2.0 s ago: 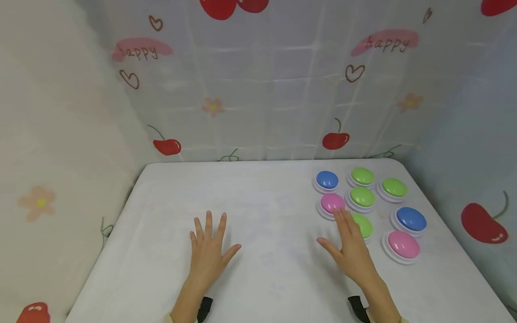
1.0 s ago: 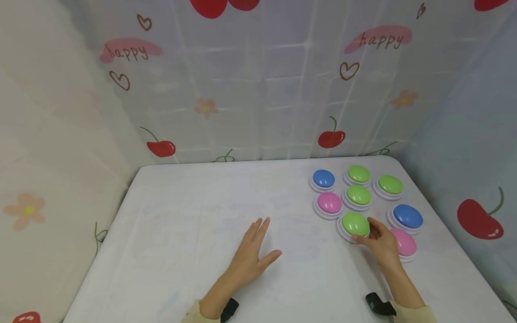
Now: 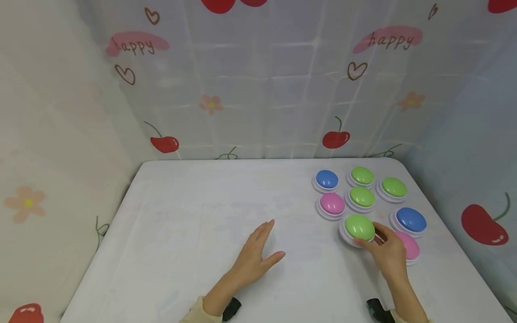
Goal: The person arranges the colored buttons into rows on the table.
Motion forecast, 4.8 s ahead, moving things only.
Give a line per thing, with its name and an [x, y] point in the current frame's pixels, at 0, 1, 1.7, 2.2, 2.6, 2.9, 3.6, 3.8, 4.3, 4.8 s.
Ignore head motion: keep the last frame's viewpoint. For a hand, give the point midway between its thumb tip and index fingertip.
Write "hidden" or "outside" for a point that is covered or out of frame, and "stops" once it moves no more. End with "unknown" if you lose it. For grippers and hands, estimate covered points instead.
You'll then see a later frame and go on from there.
green button with white base: [359, 229] [287, 220] [241, 201] [216, 193] [211, 194] stops
left hand: [281, 236] [278, 219] [237, 201] [213, 193] [207, 194] [208, 195] [207, 196] [207, 191] [258, 205] [299, 219]
right hand: [367, 231] [294, 222] [247, 199] [221, 191] [217, 193] [217, 194] [218, 194] [224, 192] [272, 197] [337, 201]

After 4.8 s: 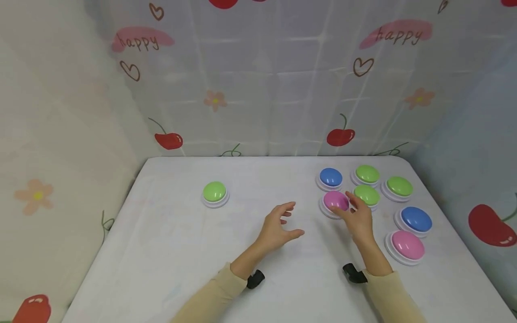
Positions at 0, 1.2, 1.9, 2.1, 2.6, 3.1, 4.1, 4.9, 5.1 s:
pink button with white base: [334, 203] [335, 203] [312, 204] [301, 204] [277, 198] [258, 190] [248, 191] stops
right hand: [341, 199] [344, 204] [320, 204] [307, 204] [284, 196] [263, 190] [252, 191] stops

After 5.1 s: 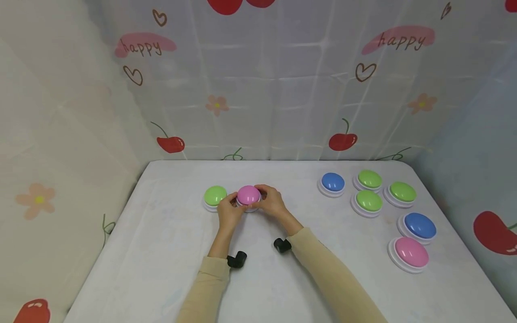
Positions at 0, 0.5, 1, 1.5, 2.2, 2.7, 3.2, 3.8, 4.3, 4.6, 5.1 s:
blue button with white base: [332, 183] [332, 183] [332, 183] [332, 183] [332, 183] [332, 183] [322, 184] [299, 199] [288, 195] [284, 195] [283, 196]
left hand: [244, 199] [245, 195] [278, 205] [299, 221] [297, 220] [297, 220] [293, 207] [290, 198] [284, 197] [281, 197] [279, 198]
right hand: [254, 196] [259, 193] [299, 185] [340, 180] [339, 184] [339, 184] [330, 185] [307, 198] [294, 195] [291, 194] unknown

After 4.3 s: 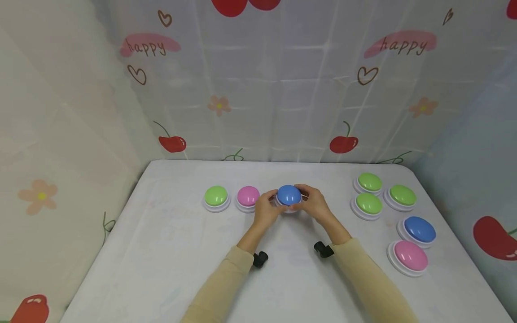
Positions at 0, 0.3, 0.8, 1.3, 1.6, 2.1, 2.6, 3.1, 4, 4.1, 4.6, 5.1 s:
pink button with white base: [410, 257] [410, 257] [410, 257] [410, 257] [410, 257] [410, 257] [410, 257] [410, 257] [410, 256] [409, 255] [404, 251] [364, 228]
left hand: [285, 198] [282, 198] [280, 199] [280, 200] [280, 200] [291, 204] [317, 231] [317, 231] [315, 230] [315, 230] [314, 228] [323, 218]

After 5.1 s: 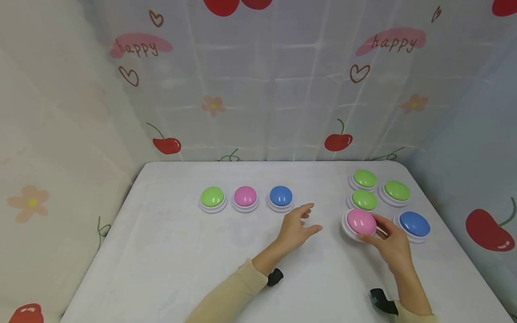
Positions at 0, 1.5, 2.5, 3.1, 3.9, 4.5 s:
pink button with white base: [360, 224] [316, 198] stops
left hand: [320, 215] [312, 198] [311, 197] [316, 200] [310, 229] [303, 231]
right hand: [369, 223] [322, 197] [321, 196] [338, 199] [376, 201] [372, 201]

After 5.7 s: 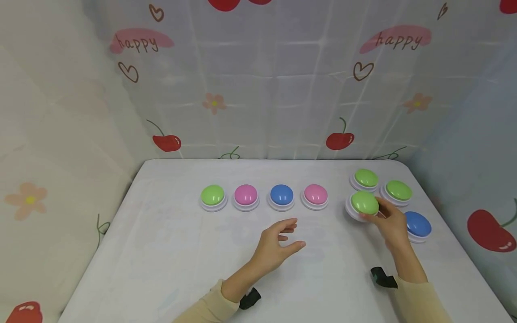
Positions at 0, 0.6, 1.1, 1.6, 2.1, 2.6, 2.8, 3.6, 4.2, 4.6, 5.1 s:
green button with white base: [364, 205] [334, 222] [300, 236] [262, 233] [229, 229] [210, 229] stops
left hand: [304, 231] [303, 231] [292, 234] [258, 233] [226, 229] [207, 229] [204, 229] [204, 230] [204, 230] [205, 230] [201, 226]
right hand: [371, 205] [341, 222] [306, 235] [268, 233] [236, 229] [218, 228] [215, 228] [215, 229] [216, 229] [216, 229] [221, 229]

